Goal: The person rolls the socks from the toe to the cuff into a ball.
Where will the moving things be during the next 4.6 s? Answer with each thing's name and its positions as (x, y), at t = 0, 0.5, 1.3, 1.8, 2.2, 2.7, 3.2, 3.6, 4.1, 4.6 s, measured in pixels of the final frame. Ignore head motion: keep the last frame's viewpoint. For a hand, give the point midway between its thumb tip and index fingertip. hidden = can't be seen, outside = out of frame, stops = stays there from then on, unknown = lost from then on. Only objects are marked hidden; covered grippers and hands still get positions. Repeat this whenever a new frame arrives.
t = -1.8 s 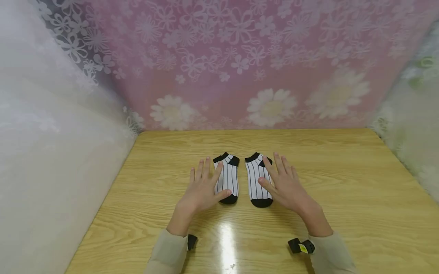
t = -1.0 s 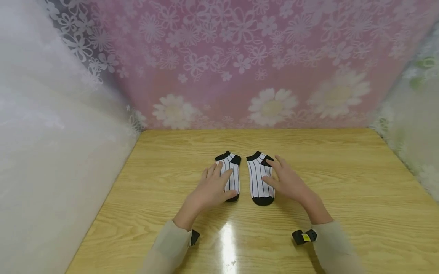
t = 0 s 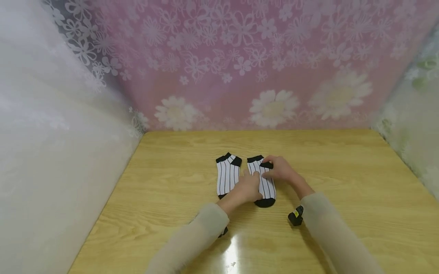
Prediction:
white striped ankle sock with black trim: (263, 180) (264, 181) (265, 177) (262, 173) (260, 172) (259, 175) (255, 174) (246, 174) (232, 176) (230, 179)
left hand: (264, 185) (264, 184) (265, 182) (267, 180) (264, 176) (263, 179) (257, 181) (249, 182) (237, 186) (234, 190)
right hand: (267, 167) (268, 166) (270, 163) (270, 160) (271, 160) (270, 160) (270, 158) (257, 156) (240, 157) (239, 161)

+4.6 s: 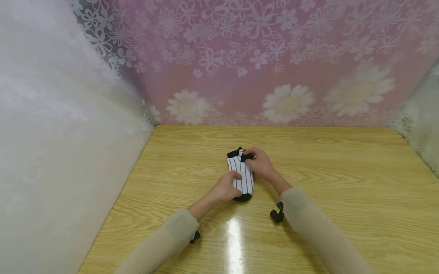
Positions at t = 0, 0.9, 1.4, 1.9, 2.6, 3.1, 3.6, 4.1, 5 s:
left hand: (246, 186) (240, 189) (239, 191) (239, 192) (243, 202) (243, 201) (241, 199) (241, 194) (239, 192)
right hand: (250, 157) (250, 160) (249, 160) (248, 161) (249, 197) (250, 203) (248, 198) (247, 195) (251, 196)

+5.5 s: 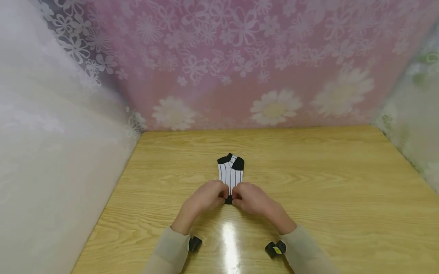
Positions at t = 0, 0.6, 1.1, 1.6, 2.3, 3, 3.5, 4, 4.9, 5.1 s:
left hand: (229, 199) (229, 200) (232, 201) (232, 196) (233, 193) (233, 192) (233, 189) (233, 190) (233, 186) (233, 186)
right hand: (239, 201) (239, 201) (239, 199) (237, 200) (238, 194) (237, 193) (240, 189) stops

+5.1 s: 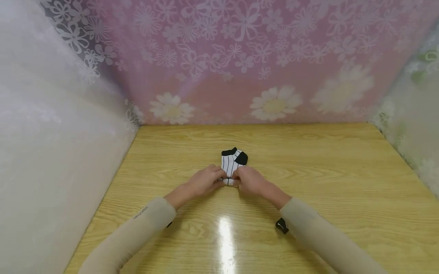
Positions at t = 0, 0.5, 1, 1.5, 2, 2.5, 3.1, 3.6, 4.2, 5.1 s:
white striped ankle sock with black trim: (232, 167) (232, 166) (232, 165) (233, 164) (233, 164) (237, 165) (238, 166) (239, 166) stops
white striped ankle sock with black trim: (232, 168) (232, 167) (232, 166) (233, 166) (233, 166) (236, 166) (238, 167) (239, 168) stops
left hand: (230, 181) (231, 179) (232, 178) (232, 178) (235, 177) stops
right hand: (239, 183) (238, 182) (237, 180) (239, 180) (244, 177) (248, 177) (251, 181) (252, 180) stops

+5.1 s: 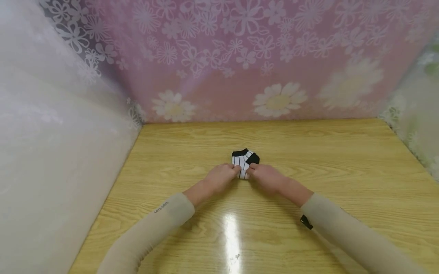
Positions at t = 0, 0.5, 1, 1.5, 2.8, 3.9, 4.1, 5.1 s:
left hand: (240, 173) (245, 173) (245, 171) (244, 170) (241, 166) stops

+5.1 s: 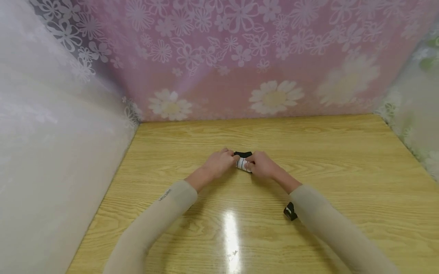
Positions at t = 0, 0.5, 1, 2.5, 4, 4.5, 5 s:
right hand: (248, 165) (255, 164) (254, 168) (254, 168) (253, 170) (251, 173) (250, 176)

